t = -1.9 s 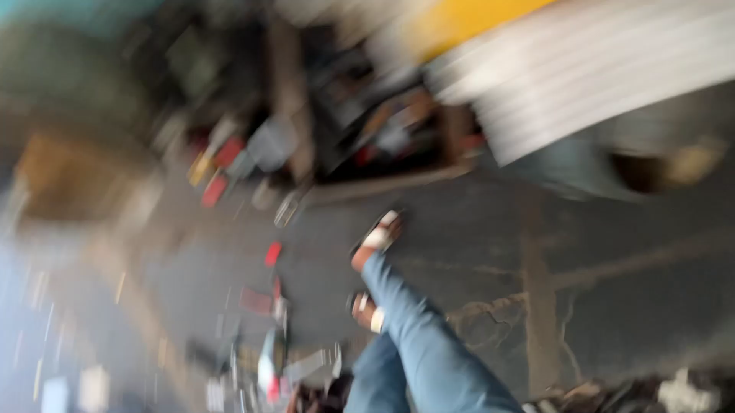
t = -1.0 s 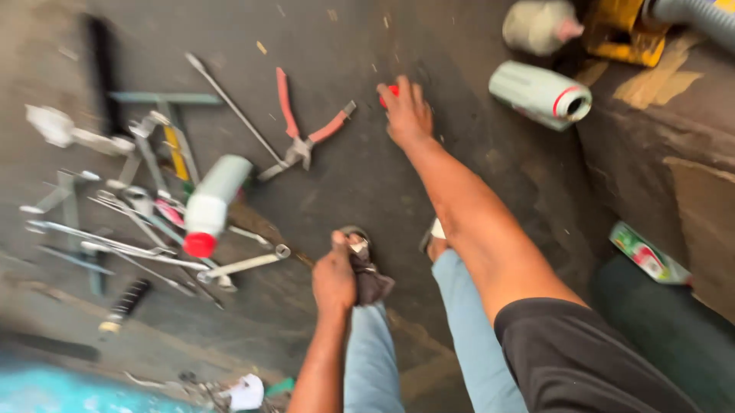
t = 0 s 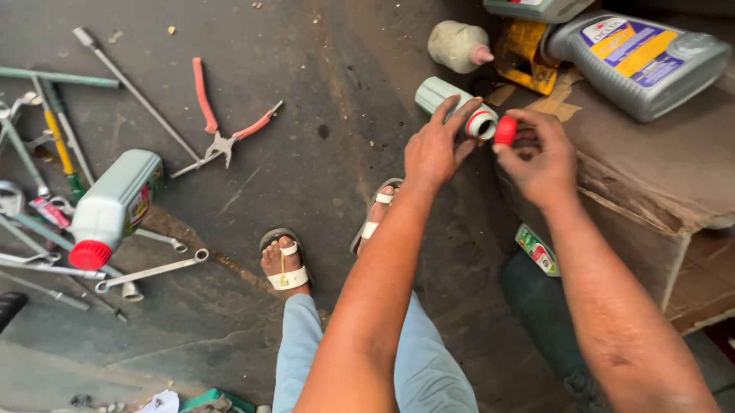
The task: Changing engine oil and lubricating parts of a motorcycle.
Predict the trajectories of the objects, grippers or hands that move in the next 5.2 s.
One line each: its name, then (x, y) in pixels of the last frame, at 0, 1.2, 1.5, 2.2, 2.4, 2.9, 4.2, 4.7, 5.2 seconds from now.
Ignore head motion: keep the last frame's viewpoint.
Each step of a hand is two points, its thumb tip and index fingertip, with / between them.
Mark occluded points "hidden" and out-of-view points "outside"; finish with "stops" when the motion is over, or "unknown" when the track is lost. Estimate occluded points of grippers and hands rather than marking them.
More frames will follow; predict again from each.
red bottle cap: (505, 131) (482, 128) (488, 127) stops
silver oil bottle with purple and yellow label: (639, 62) (639, 62) (639, 62) (509, 252) (459, 266) (393, 262) outside outside outside
black bottle cap: hidden (487, 92) (487, 92) (487, 92) (493, 89) (510, 61) outside outside hidden
dark brown rag: hidden hidden hidden (438, 332) (387, 344) hidden hidden hidden hidden
left hand: (477, 146)/(478, 98) (469, 153)/(486, 103) (480, 154)/(491, 103) (480, 257)/(456, 221) (429, 285)/(397, 239) (381, 306)/(349, 236) outside outside outside
right hand: (501, 149)/(513, 113) (463, 134)/(497, 134) (585, 99)/(652, 51) (563, 201)/(567, 175) (496, 93)/(502, 76) (509, 94)/(520, 69) outside outside/(646, 391) outside/(698, 411)

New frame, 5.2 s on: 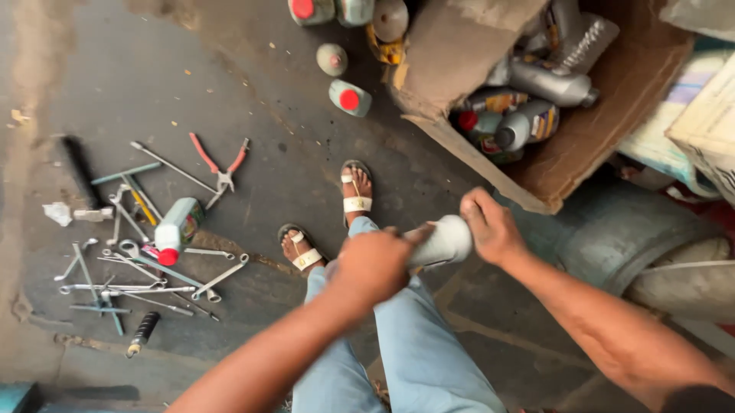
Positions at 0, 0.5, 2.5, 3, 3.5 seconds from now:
pale green oil bottle with red cap: (178, 229) (178, 229) hidden hidden outside
red-handled pliers: (224, 172) (224, 172) hidden outside outside
left hand: (410, 283)/(438, 235) (517, 235)/(504, 205) unknown
right hand: (466, 214)/(465, 215) (475, 176)/(483, 159) outside outside outside

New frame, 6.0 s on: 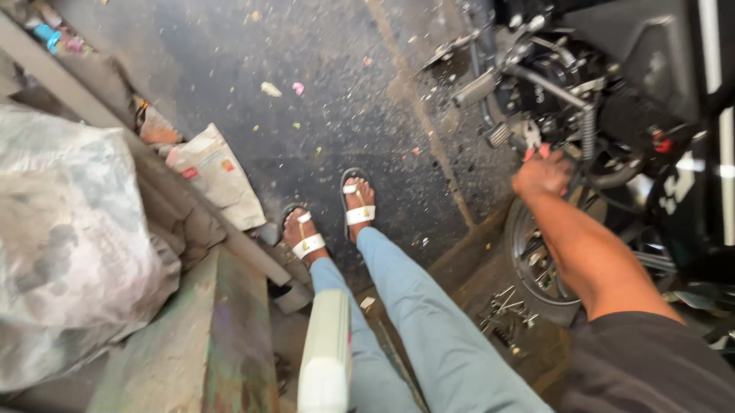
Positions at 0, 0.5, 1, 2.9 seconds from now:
red-handled pliers: (534, 143) (455, 205) (441, 203) (441, 203)
right hand: (522, 167)/(541, 146) (476, 196)/(482, 187) (523, 125)/(526, 126) outside

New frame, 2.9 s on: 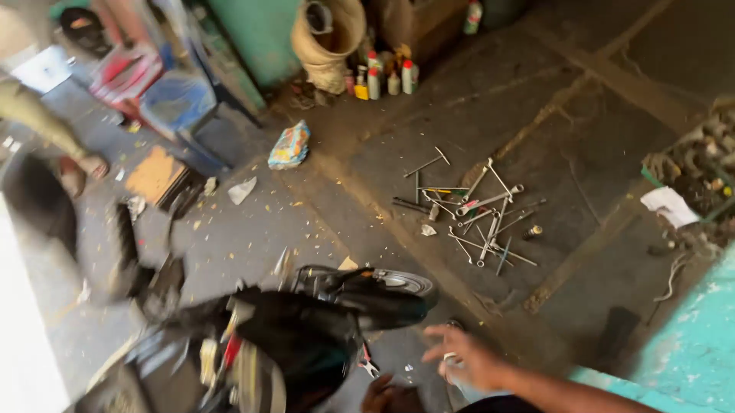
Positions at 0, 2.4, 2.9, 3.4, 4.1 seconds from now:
dark brown rag: (399, 400) hidden hidden hidden outside
right hand: (436, 370)/(418, 355) outside (407, 31)/(405, 29) outside outside

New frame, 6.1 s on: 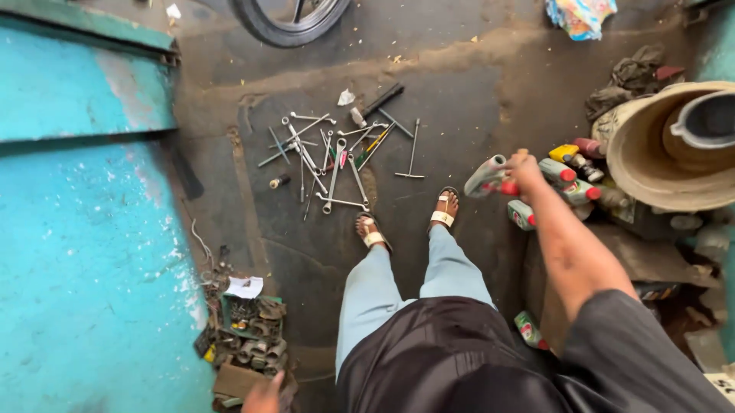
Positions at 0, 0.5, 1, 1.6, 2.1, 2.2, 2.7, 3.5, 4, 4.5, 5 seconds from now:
dark brown rag: (277, 244) (148, 256) outside outside hidden hidden hidden hidden outside outside outside
dirty off-white oil bottle: (487, 177) (328, 181) hidden hidden hidden hidden hidden hidden hidden hidden hidden
red cap with orange spout: (512, 179) (214, 166) outside outside outside outside hidden outside outside outside outside
left hand: (295, 373)/(285, 358) (157, 249)/(149, 237) outside outside outside outside unknown
right hand: (487, 186)/(492, 172) (217, 170)/(220, 146) outside outside outside unknown

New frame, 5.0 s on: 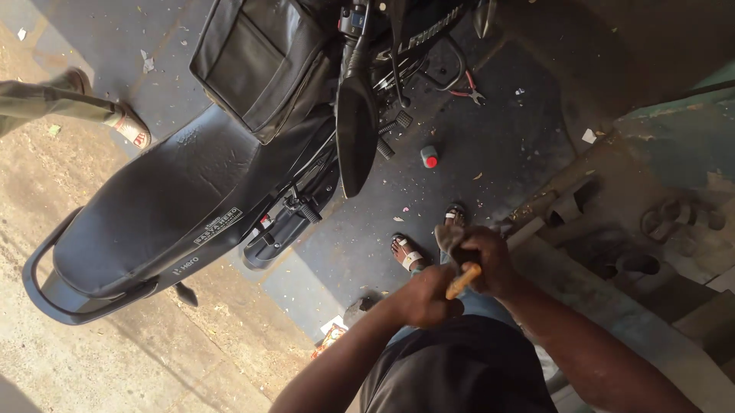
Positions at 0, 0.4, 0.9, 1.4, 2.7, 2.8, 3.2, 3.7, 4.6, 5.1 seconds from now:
dark brown rag: (455, 241) (464, 155) (436, 221) (425, 164) (394, 188) (394, 188) (394, 188) (394, 188) (394, 188) (438, 178)
red cap with orange spout: (462, 282) (432, 255) (408, 238) (409, 181) (359, 179) (349, 189) (374, 193) (378, 192) (387, 198) (418, 195)
black oil dipstick: hidden hidden hidden hidden (385, 109) (382, 110) (386, 110) (389, 111) (412, 121) (464, 146)
kick-start lever: hidden hidden (363, 143) (363, 143) (377, 171) (362, 186) (364, 185) (363, 185) (367, 190) (367, 190)
left hand: (458, 306)/(461, 281) (449, 250)/(448, 241) (408, 229)/(412, 232) (410, 182)/(418, 178) (368, 165)/(363, 158) (359, 174)/(357, 168) (359, 170)/(367, 171) (370, 166)/(379, 170) (397, 181)/(398, 181) (438, 199)/(440, 192)
right hand: (470, 259)/(468, 248) (446, 210)/(442, 206) (446, 237)/(444, 238) (413, 196)/(417, 188) (387, 111)/(387, 109) (383, 111)/(387, 113) (389, 110)/(390, 107) (389, 112)/(389, 110) (414, 121)/(414, 118) (467, 148)/(467, 143)

